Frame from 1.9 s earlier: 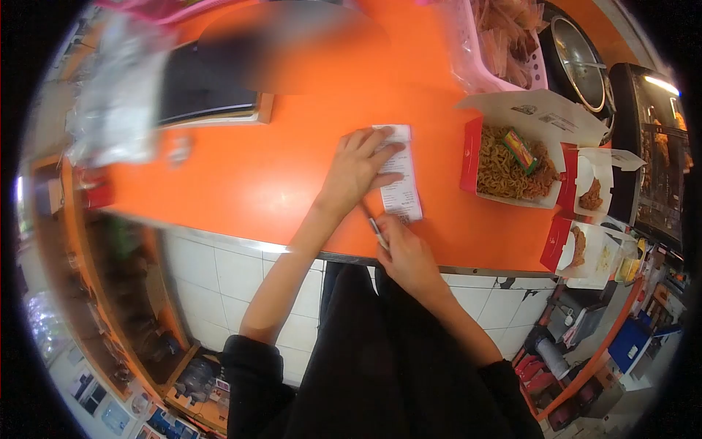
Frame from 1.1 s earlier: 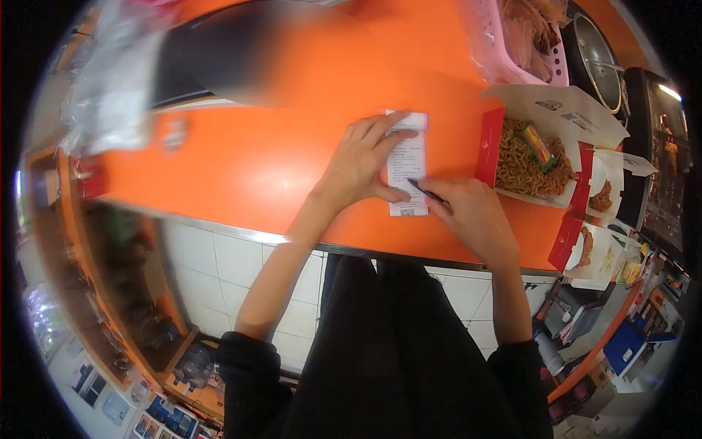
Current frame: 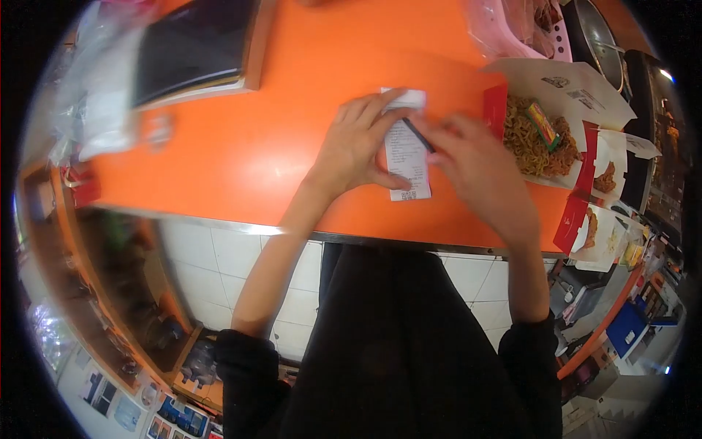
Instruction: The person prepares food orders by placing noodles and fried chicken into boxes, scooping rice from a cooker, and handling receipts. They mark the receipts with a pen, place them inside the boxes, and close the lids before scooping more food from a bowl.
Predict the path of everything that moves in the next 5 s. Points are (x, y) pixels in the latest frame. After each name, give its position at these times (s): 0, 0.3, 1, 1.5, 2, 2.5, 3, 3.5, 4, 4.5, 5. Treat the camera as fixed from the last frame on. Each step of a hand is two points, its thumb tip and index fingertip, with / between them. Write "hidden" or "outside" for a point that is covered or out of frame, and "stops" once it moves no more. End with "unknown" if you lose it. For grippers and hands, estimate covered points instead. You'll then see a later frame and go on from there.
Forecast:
short white receipt: (406, 148) (405, 142) (352, 95) (343, 102) stops
black and white pen: (422, 138) (395, 175) stops
takeaway box of noodles: (537, 137) (541, 138) (483, 167) (486, 165) (490, 165) (479, 166) (491, 166) (500, 164) (495, 125) (470, 74) (463, 69)
left hand: (404, 182)/(411, 113) (402, 181)/(412, 110) (359, 126)/(365, 68) (481, 174)/(436, 130) (466, 126)/(446, 145) (456, 163)/(440, 133) (457, 217)/(521, 175) (465, 185)/(519, 175) (464, 176)/(506, 118) (435, 126)/(475, 62) (430, 115)/(488, 75)
right hand: (442, 157)/(427, 134) (601, 112)/(597, 82) (472, 222)/(476, 184) (535, 180)/(552, 160) (564, 175)/(550, 164) (545, 187)/(531, 184) (512, 220)/(506, 209) (539, 222)/(553, 219) (524, 196)/(542, 169) (521, 145)/(513, 116) (501, 124)/(503, 102)

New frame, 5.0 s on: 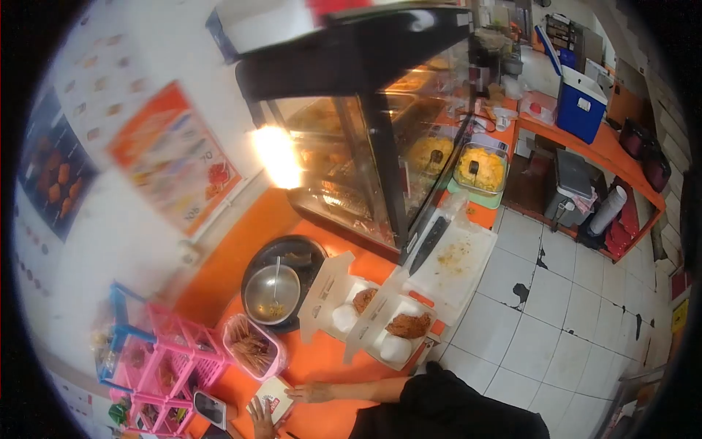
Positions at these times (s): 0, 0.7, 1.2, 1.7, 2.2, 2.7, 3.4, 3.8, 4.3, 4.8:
long white receipt: (422, 20) (422, 20) (481, 95) (484, 132) (508, 133) (540, 164) (626, 383) outside hidden hidden
crumpled white paper scraps: hidden (508, 117) (508, 117) (501, 124) (479, 132) (509, 118) (575, 311) (483, 384) outside outside
left hand: (283, 422)/(270, 400) (363, 216)/(363, 209) (476, 94)/(470, 92) (484, 131)/(481, 134) (508, 135)/(503, 137) (540, 166)/(534, 171) (621, 390)/(618, 397) outside unknown
right hand: (297, 398)/(285, 396) (467, 38)/(458, 39) (493, 95)/(493, 84) (504, 129)/(503, 122) (480, 135)/(476, 131) (501, 120)/(502, 116) (577, 303)/(572, 310) (473, 389)/(470, 390) outside outside

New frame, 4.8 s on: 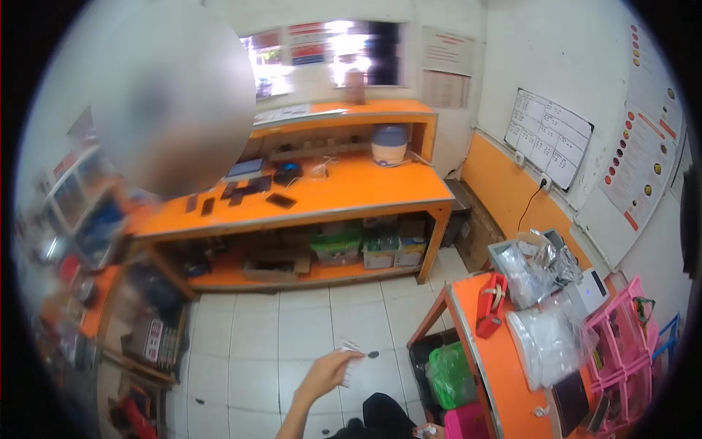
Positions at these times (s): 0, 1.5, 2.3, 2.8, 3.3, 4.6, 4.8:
long white receipt: (349, 360) (437, 174) (438, 172) (438, 173) (464, 169) outside outside
crumpled white paper scraps: (426, 431) (444, 222) (448, 176) hidden hidden hidden hidden
left hand: (347, 365)/(363, 355) (438, 176)/(438, 171) (438, 175)/(437, 170) (438, 170)/(439, 170) (461, 170)/(466, 164) outside unknown
right hand: (423, 415)/(417, 422) (443, 219)/(442, 217) (441, 181)/(447, 182) (462, 195)/(462, 195) (447, 169)/(442, 168) outside outside

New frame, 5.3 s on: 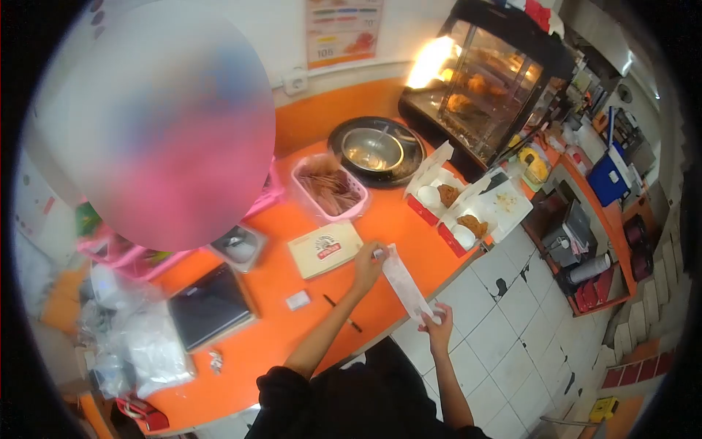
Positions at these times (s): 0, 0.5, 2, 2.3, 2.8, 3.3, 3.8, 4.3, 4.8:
black and white pen: (343, 314) (343, 314) (426, 251) (421, 251) (428, 255) (435, 260) (410, 267) (400, 265) (401, 262)
long white receipt: (407, 285) (409, 259) (408, 262) (407, 262) (407, 262) (406, 261) (403, 259) (400, 251) (403, 259)
left hand: (383, 255)/(387, 250) (394, 237)/(393, 230) (414, 283)/(391, 246) (414, 282)/(391, 246) (415, 281)/(391, 246) (414, 280)/(391, 245) (411, 280)/(391, 244) (216, 203)/(215, 196) (195, 195)/(196, 185)
right hand: (426, 315)/(431, 310) (426, 285)/(428, 281) (407, 250)/(416, 253) (403, 252)/(414, 255) (411, 251)/(423, 254) (417, 258)/(424, 259) (413, 270)/(404, 258) (408, 274)/(400, 259) (408, 277)/(408, 264)

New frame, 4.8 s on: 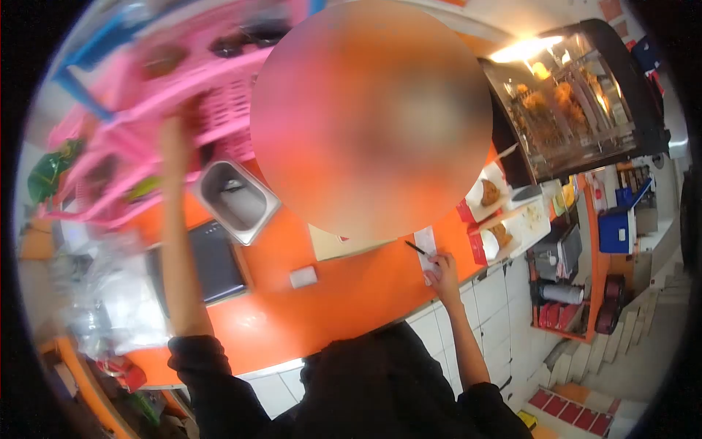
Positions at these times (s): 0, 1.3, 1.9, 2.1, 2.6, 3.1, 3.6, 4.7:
black and white pen: (423, 252) (429, 257) (418, 246) (415, 243) (424, 245) (426, 250) (428, 249) (458, 262)
long white receipt: (428, 252) (434, 262) (419, 232) (423, 240) (432, 243) (431, 251) (429, 250) (433, 245)
bunch of orange sauce sachets: (191, 114) hidden (550, 219) (549, 217) (546, 209) (542, 198) hidden (227, 104)
left hand: (190, 126)/(193, 112) (527, 174)/(523, 170) (552, 208)/(549, 206) (555, 228)/(553, 227) (546, 236)/(545, 234) (528, 185)/(523, 183) (194, 103)/(200, 103) (435, 270)/(429, 243)
right hand: (427, 273)/(432, 260) (433, 275)/(440, 259) (430, 274)/(436, 257) (431, 273)/(433, 255) (440, 270)/(443, 263) (435, 275)/(439, 261) (439, 263)/(438, 258) (469, 257)/(469, 257)

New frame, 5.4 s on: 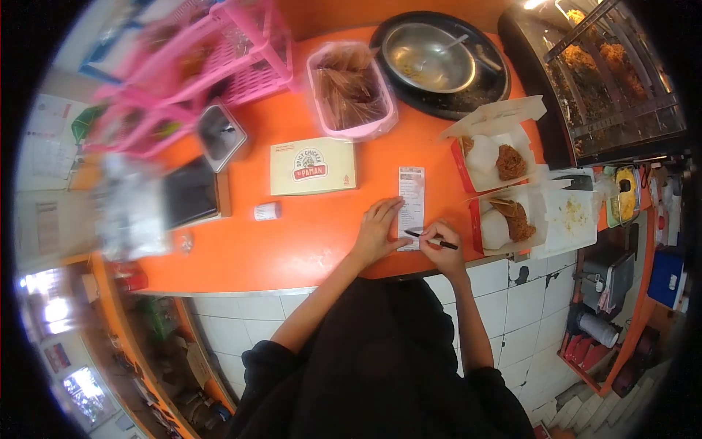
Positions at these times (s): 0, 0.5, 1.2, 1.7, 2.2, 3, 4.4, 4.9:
black and white pen: (431, 239) (436, 225) (428, 198) stops
long white receipt: (410, 209) (412, 208) (387, 187) stops
left hand: (407, 241)/(402, 202) (407, 242)/(402, 202) (388, 205)/(378, 180) (495, 237)/(474, 210) (487, 226)/(477, 227) (480, 242)/(464, 216) (493, 267)/(506, 229) (501, 164)/(488, 135)
right hand: (421, 240)/(428, 239) (427, 224)/(438, 219) (537, 223)/(524, 209) (537, 221)/(541, 213) (546, 221)/(537, 221) (539, 234)/(531, 231) (540, 244)/(540, 238) (548, 157)/(541, 142)

